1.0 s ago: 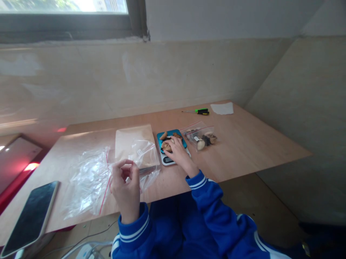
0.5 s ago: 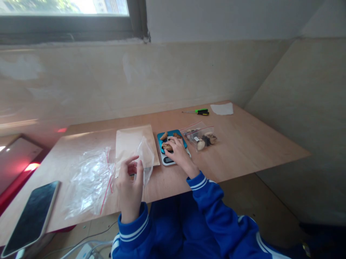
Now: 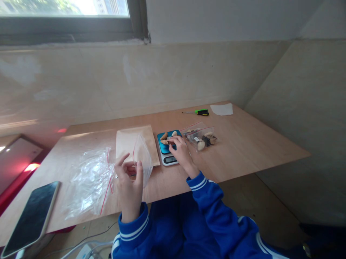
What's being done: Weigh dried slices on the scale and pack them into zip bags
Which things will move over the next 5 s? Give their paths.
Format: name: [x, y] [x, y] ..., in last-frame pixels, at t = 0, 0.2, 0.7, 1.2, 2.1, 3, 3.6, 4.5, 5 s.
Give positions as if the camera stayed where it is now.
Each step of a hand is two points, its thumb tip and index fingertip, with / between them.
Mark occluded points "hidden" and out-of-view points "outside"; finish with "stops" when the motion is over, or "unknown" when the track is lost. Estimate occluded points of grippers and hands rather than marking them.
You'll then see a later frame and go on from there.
clear zip bag with red seal: [141, 158] [142, 159] [145, 162] [147, 165] [144, 165] [140, 168] [141, 170] [140, 173] [142, 174]
bunch of tan dried slices: [167, 143] [167, 144] [154, 150] [147, 170] [144, 169] hidden hidden hidden hidden
bunch of tan and dark dried slices: [175, 135] [175, 135] [175, 135] [175, 135] [168, 138] [143, 164] hidden hidden hidden
single brown dried slice: [164, 136] [164, 136] [164, 136] [164, 136] [164, 136] [164, 136] [164, 139] [142, 157] [142, 161]
left hand: [141, 163]/[130, 154] [141, 162]/[132, 154] [140, 162]/[138, 154] [135, 163]/[137, 155] [133, 163]/[135, 156] [127, 165]/[129, 160] stops
right hand: [171, 145]/[166, 143] [171, 146]/[166, 145] [160, 149]/[159, 146] [162, 145]/[158, 143] [168, 140]/[168, 137] [140, 166]/[138, 162] [165, 140]/[161, 136] [145, 162]/[142, 158] [149, 162]/[144, 156]

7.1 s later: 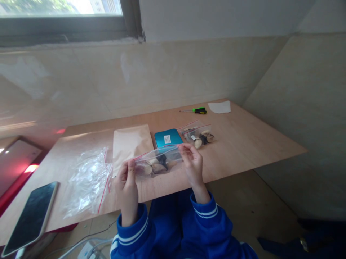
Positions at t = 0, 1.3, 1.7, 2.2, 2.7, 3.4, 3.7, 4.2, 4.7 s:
clear zip bag with red seal: [157, 162] [162, 174] [163, 177] [165, 179] [164, 177] [163, 177] [156, 176] stops
left hand: [132, 163]/[138, 166] [152, 168]/[155, 165] [157, 169]/[160, 166] [159, 169]/[164, 168] [159, 168]/[162, 165] [155, 169]/[154, 163] [150, 168]/[150, 165] [151, 169]/[152, 166] [146, 168]/[147, 165]
right hand: [181, 146]/[178, 147] [165, 159]/[166, 164] [163, 164]/[163, 162] [164, 164]/[163, 172] [161, 159]/[163, 169] [162, 161]/[162, 170] [155, 168]/[156, 167] [157, 163]/[158, 167] [155, 165]/[155, 167]

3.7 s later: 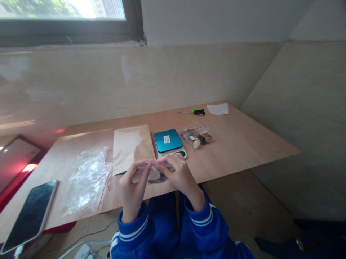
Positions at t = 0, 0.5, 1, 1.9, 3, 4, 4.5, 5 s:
right hand: [155, 165]/[157, 165] [157, 160]/[158, 164] [156, 162]/[155, 164] [154, 163]/[154, 163] [152, 167]/[150, 166] [158, 162]/[158, 163] [162, 160]/[161, 169] [157, 163]/[157, 168]

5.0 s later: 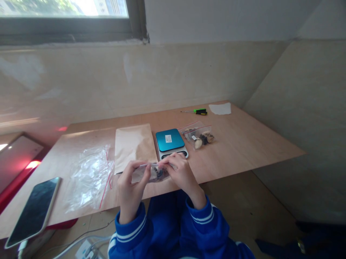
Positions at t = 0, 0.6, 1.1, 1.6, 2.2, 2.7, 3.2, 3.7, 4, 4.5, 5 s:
clear zip bag with red seal: [154, 173] [151, 175] [151, 175] [151, 177] [151, 178] [148, 179] [145, 178] [140, 178] [140, 178] [145, 168] [186, 143]
left hand: [148, 166]/[147, 166] [144, 166]/[141, 166] [139, 165]/[138, 167] [135, 166]/[135, 168] [128, 166]/[131, 168] [122, 167]/[126, 170] [121, 168]/[123, 170] [110, 171]/[114, 173] [113, 173]/[118, 177] [113, 169]/[119, 171] [135, 161]/[136, 158]
right hand: [159, 163]/[158, 167] [160, 162]/[159, 166] [158, 163]/[158, 164] [160, 164]/[160, 166] [164, 161]/[164, 165] [168, 161]/[167, 168] [168, 160]/[163, 162] [166, 160]/[163, 159] [156, 174]/[154, 161] [160, 175]/[161, 160] [195, 147]/[199, 142]

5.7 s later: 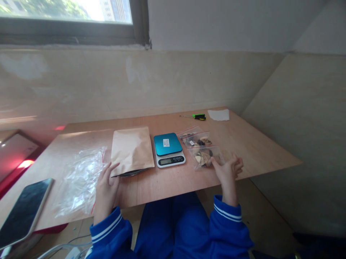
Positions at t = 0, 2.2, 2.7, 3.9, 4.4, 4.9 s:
brown kraft paper pouch: [132, 150] [135, 152] [139, 153] [139, 147] [135, 151] [135, 151]
bunch of dark brown dried slices: hidden hidden [141, 174] [162, 153] [168, 139] [163, 142]
left hand: [119, 174]/[118, 165] [132, 170]/[132, 164] [136, 171]/[137, 165] [132, 152]/[132, 150] [125, 159]/[123, 155] [126, 161]/[124, 158]
right hand: [212, 158]/[229, 154] [137, 161]/[129, 153] [140, 177]/[134, 166] [164, 157]/[161, 149] [167, 140]/[164, 135] [172, 141]/[172, 134]

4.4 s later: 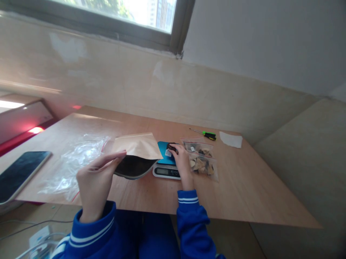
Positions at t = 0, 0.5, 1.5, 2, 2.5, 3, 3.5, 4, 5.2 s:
brown kraft paper pouch: [135, 152] [136, 153] [137, 156] [137, 155] [137, 157] [135, 157] [134, 158] [132, 158] [130, 157]
pair of dark and tan dried slices: hidden hidden hidden hidden [132, 179] [173, 167] [177, 149] [177, 155] [172, 154]
left hand: [123, 156]/[122, 152] [123, 158]/[123, 155] [127, 168]/[127, 163] [126, 168]/[126, 163] [126, 167]/[127, 163] [120, 164]/[120, 161] [116, 165]/[117, 162] [115, 165]/[115, 162] [112, 166]/[112, 163]
right hand: [171, 149]/[169, 143] [175, 153]/[177, 145] unknown

